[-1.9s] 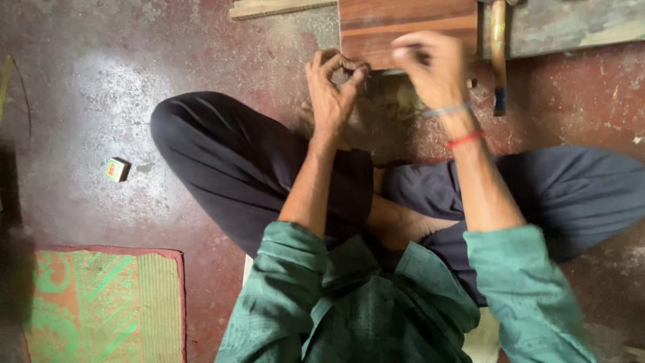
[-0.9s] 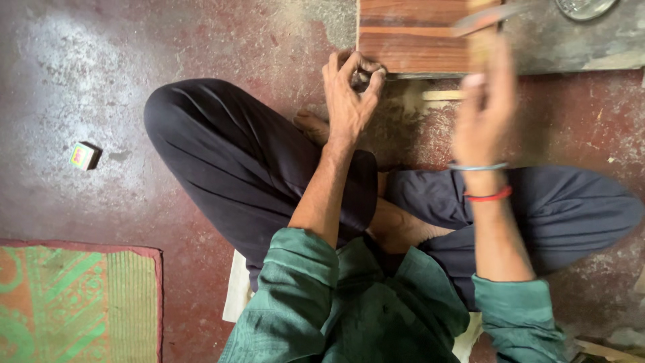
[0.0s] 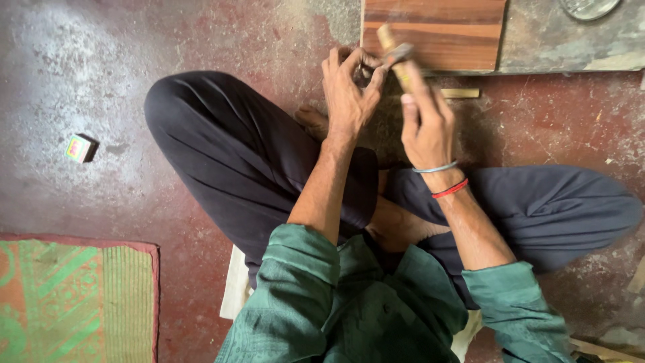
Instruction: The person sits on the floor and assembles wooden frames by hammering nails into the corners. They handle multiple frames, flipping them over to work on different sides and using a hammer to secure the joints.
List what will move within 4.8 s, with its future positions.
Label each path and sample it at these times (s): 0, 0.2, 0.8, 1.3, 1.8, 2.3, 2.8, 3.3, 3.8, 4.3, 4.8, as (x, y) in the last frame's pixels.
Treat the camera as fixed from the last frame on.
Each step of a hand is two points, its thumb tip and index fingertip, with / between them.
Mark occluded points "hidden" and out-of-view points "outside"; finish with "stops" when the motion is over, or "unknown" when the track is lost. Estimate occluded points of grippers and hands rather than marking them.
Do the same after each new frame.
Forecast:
hammer with wooden handle: (412, 89) (420, 82) (418, 84) (438, 92) (430, 105) (406, 86) (412, 84) (414, 93) (398, 82) (416, 88) (415, 96)
left hand: (384, 69)/(373, 68) (384, 68)/(373, 67) (384, 69)/(373, 69) (378, 71)/(377, 66) (367, 67)/(351, 51) (365, 64)/(357, 43) (365, 61)/(357, 42) (366, 61)/(358, 41) (367, 60)/(359, 40) (365, 61)/(355, 33) (362, 67)/(366, 43)
right hand: (411, 93)/(416, 59) (413, 91)/(419, 58) (414, 92)/(422, 59) (434, 102)/(446, 67) (426, 113)/(439, 81) (405, 96)/(413, 64) (408, 94)/(419, 66) (412, 98)/(423, 66) (406, 92)/(413, 61) (411, 98)/(425, 67) (411, 104)/(422, 73)

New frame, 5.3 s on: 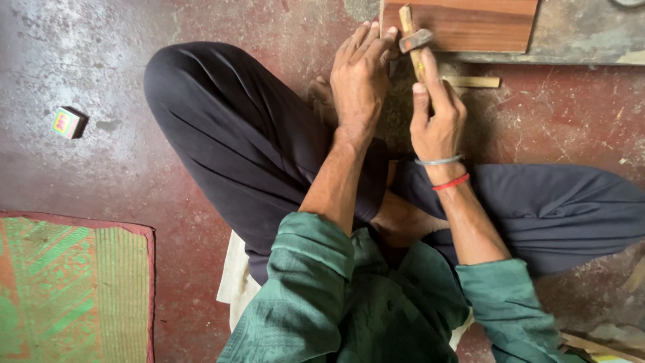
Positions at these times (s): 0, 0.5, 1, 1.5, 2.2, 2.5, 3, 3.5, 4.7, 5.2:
hammer with wooden handle: (422, 75) (432, 62) (449, 68) (463, 65) (456, 55) (439, 60) (477, 65) (556, 98) (638, 41) (628, 32)
wooden frame with wood-grain panel: (459, 15) (459, 14) (454, 15) (451, 13) (451, 11) (458, 8) outside outside outside outside
left hand: (388, 49)/(388, 28) (385, 49)/(386, 28) (387, 49)/(385, 28) (388, 48)/(384, 27) (386, 52)/(385, 25) (387, 49)/(386, 21) (389, 54)/(387, 24) (379, 22)/(376, 30) (458, 44)/(433, 62) (448, 43)/(437, 63)
right hand: (425, 82)/(438, 50) (430, 78)/(442, 47) (441, 82)/(458, 47) (445, 75)/(467, 40) (444, 76)/(465, 42) (433, 71)/(447, 35) (473, 82)/(492, 46) (545, 106)/(573, 78) (629, 5)/(639, 17) unknown

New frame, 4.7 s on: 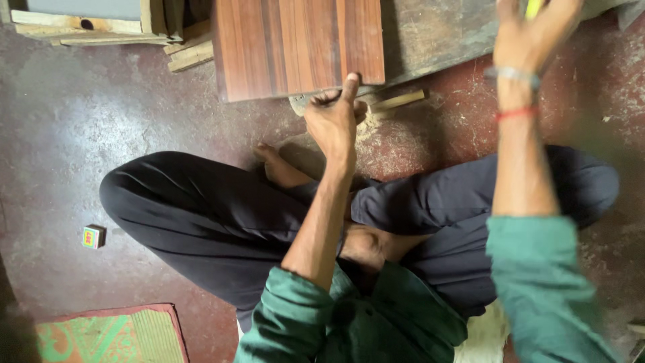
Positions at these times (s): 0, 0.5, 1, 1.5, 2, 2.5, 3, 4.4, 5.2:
hammer with wooden handle: (533, 8) (522, 2) outside outside (435, 58) (415, 103) (443, 69) (461, 21) (454, 38)
wooden frame with wood-grain panel: (299, 32) (303, 37) (306, 29) (317, 29) (320, 31) (320, 31) (320, 31) (314, 42) (314, 44)
left hand: (353, 77)/(345, 96) (341, 81)/(348, 95) (247, 83)/(247, 87) (264, 92)/(259, 98) (284, 97)/(270, 82) (363, 134)/(371, 115) (383, 69)/(380, 69) (406, 31)/(402, 20) (412, 32)/(405, 25)

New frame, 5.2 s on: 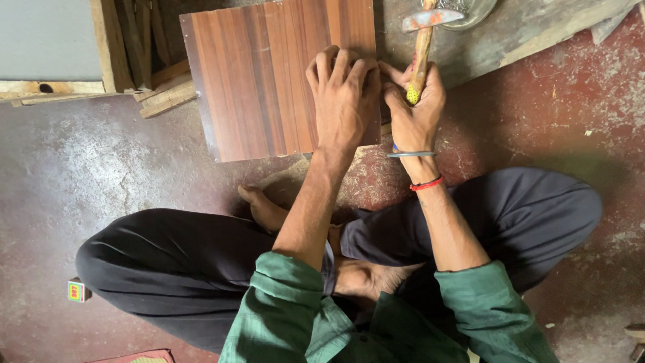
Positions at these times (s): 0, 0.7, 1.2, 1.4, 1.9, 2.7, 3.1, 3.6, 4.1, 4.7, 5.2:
hammer with wooden handle: (417, 77) (412, 82) (407, 88) (413, 85) (411, 83) (425, 79) (425, 69) (399, 73) (389, 69) (451, 65) (437, 110)
wooden frame with wood-grain panel: (282, 79) (287, 71) (286, 71) (286, 72) (286, 69) (289, 68) (286, 64) (287, 61) (287, 60) (289, 59) (291, 56)
left hand: (374, 73)/(367, 66) (369, 71)/(368, 61) (373, 76)/(371, 61) (375, 72)/(372, 60) (374, 71)/(368, 59) (373, 73)/(370, 59) (365, 103)/(337, 38) (367, 99)/(336, 33) (364, 96)/(332, 33) (365, 97)/(334, 33) (231, 100)/(206, 100)
right hand: (387, 88)/(402, 74) (409, 89)/(416, 65) (404, 89)/(414, 64) (408, 92)/(417, 66) (409, 86)/(418, 61) (424, 88)/(433, 62) (421, 85)/(431, 55) (396, 80)/(401, 52) (392, 68)/(402, 41) (435, 77)/(457, 35) (436, 126)/(436, 103)

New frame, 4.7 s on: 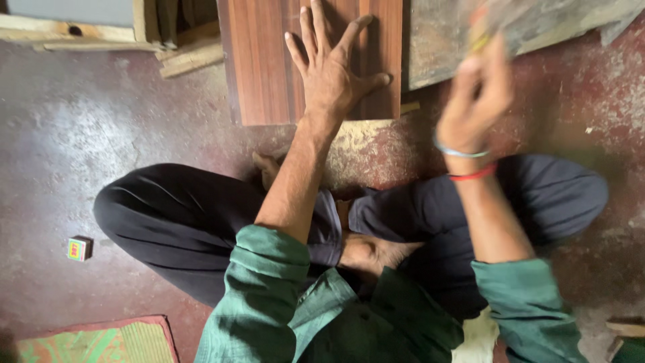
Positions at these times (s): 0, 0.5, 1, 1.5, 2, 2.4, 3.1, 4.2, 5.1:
hammer with wooden handle: (478, 46) (456, 98) (476, 86) (466, 83) (485, 70) (551, 25) (540, 31) stops
wooden frame with wood-grain panel: (312, 42) (313, 42) (259, 55) outside outside stops
wooden frame with wood-grain panel: hidden hidden hidden hidden hidden hidden outside outside (340, 71)
left hand: (386, 82)/(363, 16) (255, 76)/(227, 76) (192, 124)/(192, 111) (67, 48)/(75, 33) (148, 154)/(129, 142) (263, 236)/(255, 231) (367, 240)/(364, 227) (182, 187)/(177, 188) (283, 102)/(269, 69)
right hand: (464, 54)/(488, 16) (454, 110)/(455, 90) (473, 97)/(473, 75) (463, 91)/(463, 73) (479, 76)/(488, 61) (524, 34)/(578, 1) (455, 62)/(453, 34) outside (391, 113)/(414, 105)

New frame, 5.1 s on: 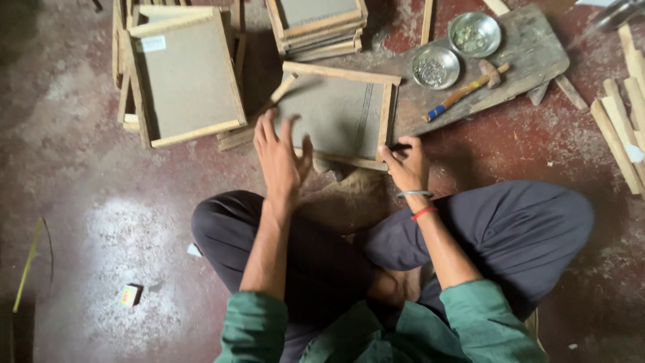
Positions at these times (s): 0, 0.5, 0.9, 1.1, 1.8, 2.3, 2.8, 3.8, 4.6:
wooden frame with wood-grain panel: (338, 115) (336, 120) (330, 114) (331, 115) (333, 111) (334, 108) (340, 113) (341, 117) (351, 97)
short wooden strip: (283, 88) (278, 77) (261, 126) (258, 147) stops
left hand: (304, 143)/(295, 122) (305, 161)/(311, 152) (326, 168)/(327, 157) (323, 169)/(325, 156) (327, 172)/(323, 160) (331, 173)/(324, 157) (333, 173)/(326, 158) (324, 160)/(337, 145) unknown
right hand: (383, 151)/(400, 144) (381, 150)/(393, 142) (366, 81)/(384, 57) (364, 83)/(374, 58) (369, 76)/(377, 50) (384, 134)/(391, 108) (388, 134)/(394, 110) (406, 121)/(402, 102) (360, 158)/(369, 167)

